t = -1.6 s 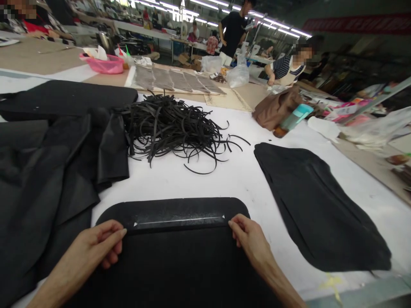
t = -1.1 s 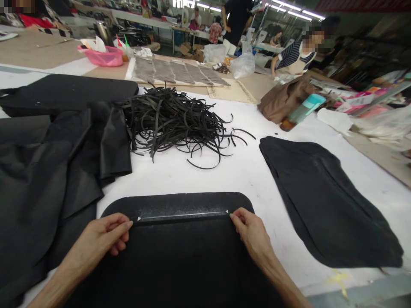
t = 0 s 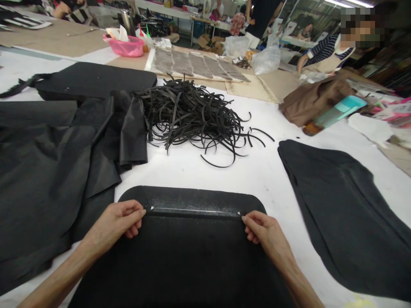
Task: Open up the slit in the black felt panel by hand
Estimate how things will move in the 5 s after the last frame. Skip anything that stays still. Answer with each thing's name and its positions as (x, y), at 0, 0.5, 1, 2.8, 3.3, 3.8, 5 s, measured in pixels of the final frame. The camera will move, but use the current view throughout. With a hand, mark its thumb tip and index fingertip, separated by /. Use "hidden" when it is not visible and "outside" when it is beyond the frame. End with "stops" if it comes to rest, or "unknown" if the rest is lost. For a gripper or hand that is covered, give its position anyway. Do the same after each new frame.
thin black strip: (194, 216) (195, 216) (198, 216) hidden (206, 211) (194, 214) (193, 216)

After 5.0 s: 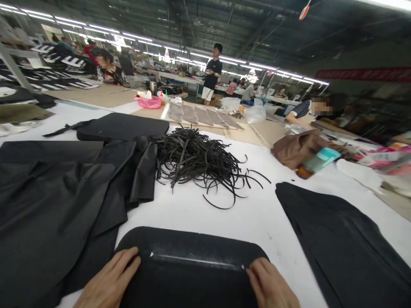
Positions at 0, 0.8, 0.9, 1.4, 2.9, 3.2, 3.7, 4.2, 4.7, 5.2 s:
thin black strip: (226, 208) (196, 224) (195, 222) (203, 245) (197, 255) (199, 255) (198, 256) (195, 256) (203, 255) (202, 255)
left hand: (111, 278)/(141, 261) (177, 224)/(177, 236) (171, 223)/(171, 235) (164, 241)/(162, 248) (148, 249)/(148, 253) (146, 252)/(148, 255) (146, 252)/(147, 256) (145, 250)/(145, 255) (147, 260)/(161, 257) (146, 272)/(172, 252)
right hand: (251, 269)/(250, 276) (211, 223)/(207, 228) (222, 220)/(218, 223) (247, 253)/(243, 255) unknown

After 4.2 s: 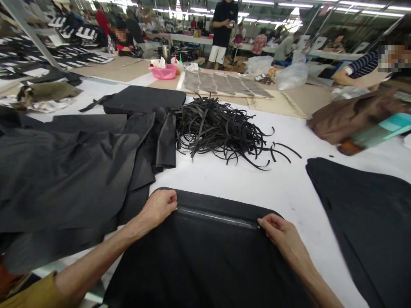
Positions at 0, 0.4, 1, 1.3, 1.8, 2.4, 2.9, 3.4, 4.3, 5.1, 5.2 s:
thin black strip: (216, 213) (221, 213) (219, 213) (219, 212) (219, 212) (217, 212) (220, 211) (226, 206) stops
left hand: (173, 204)/(173, 207) (175, 210)/(186, 210) (175, 218)/(195, 208) (174, 219)/(195, 208) (174, 219)/(195, 208) (175, 220)/(195, 208) (166, 216)/(183, 202) (200, 226)/(214, 214) (164, 215)/(179, 205) (166, 201)/(183, 193) (164, 198)/(180, 189)
right hand: (259, 219)/(264, 230) (263, 220)/(263, 227) (263, 222)/(267, 230) (264, 223)/(266, 230) (264, 221)/(263, 228) (264, 222)/(268, 229) (269, 221)/(271, 229) (236, 231)/(225, 215) (268, 239)/(252, 221) (287, 235)/(276, 222) (293, 236)/(281, 223)

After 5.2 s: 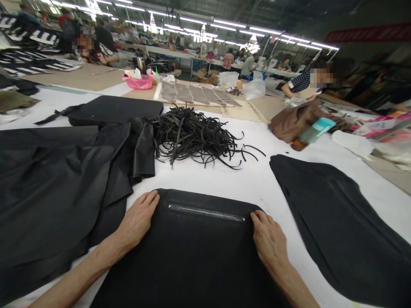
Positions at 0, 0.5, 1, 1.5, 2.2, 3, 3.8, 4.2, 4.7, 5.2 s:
black felt panel with slit: (199, 251) (199, 251) (199, 241) (199, 242) (199, 246) (201, 246) (191, 243) (191, 244) (195, 245) (196, 247)
left hand: (143, 209)/(160, 197) (162, 214)/(176, 202) (209, 257)/(217, 238) (205, 243)/(215, 235) (217, 222)/(225, 221) (212, 218)/(215, 223) (183, 212)/(186, 215) (183, 213)/(186, 218) (183, 225)/(190, 221) (183, 225)/(196, 220)
right hand: (261, 222)/(252, 214) (235, 219)/(226, 215) (204, 200)/(208, 198) (224, 192)/(222, 195) (228, 190)/(225, 195) (238, 227)/(231, 228) (206, 216)/(203, 218) (205, 217)/(200, 217) (204, 225)/(198, 219) (222, 228)/(215, 222)

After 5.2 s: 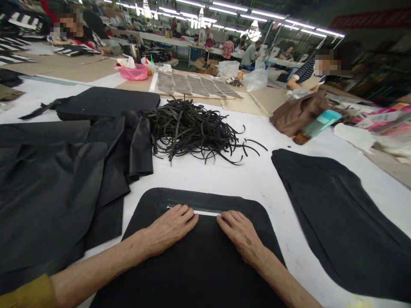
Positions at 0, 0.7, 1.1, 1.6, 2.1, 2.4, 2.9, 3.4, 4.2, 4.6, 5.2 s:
left hand: (184, 224)/(197, 219) (179, 223)/(193, 218) (176, 223)/(189, 220) (158, 218)/(166, 216) (160, 232)/(176, 215) (157, 220)/(169, 214) (164, 205)/(172, 208) (172, 205)/(172, 206) (171, 200)/(174, 203) (171, 200)/(173, 204) (173, 197)/(174, 201)
right hand: (224, 226)/(217, 221) (258, 231)/(246, 223) (253, 231)/(241, 219) (258, 232)/(241, 219) (220, 231)/(207, 218) (217, 228)/(206, 219) (188, 210)/(184, 209) (188, 202)/(186, 207) (219, 208)/(214, 207) (222, 208)/(221, 211) (223, 204)/(222, 211)

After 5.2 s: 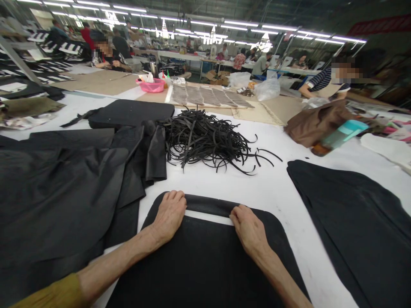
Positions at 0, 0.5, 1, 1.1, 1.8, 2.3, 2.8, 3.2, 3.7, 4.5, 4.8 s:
left hand: (185, 204)/(186, 208) (184, 205)/(184, 209) (191, 216)/(201, 212) (191, 217)/(205, 213) (181, 216)/(190, 211) (185, 222)/(197, 213) (197, 230)/(211, 214) (209, 224)/(227, 216) (207, 225)/(228, 218) (211, 226)/(220, 218) (215, 227)/(227, 217)
right hand: (235, 215)/(235, 222) (235, 214)/(234, 220) (237, 214)/(234, 219) (237, 214)/(234, 219) (237, 216)/(234, 220) (236, 215)/(233, 219) (237, 215)/(233, 219) (236, 217)/(234, 218) (248, 223)/(242, 214) (255, 222)/(254, 225) (257, 220)/(253, 224)

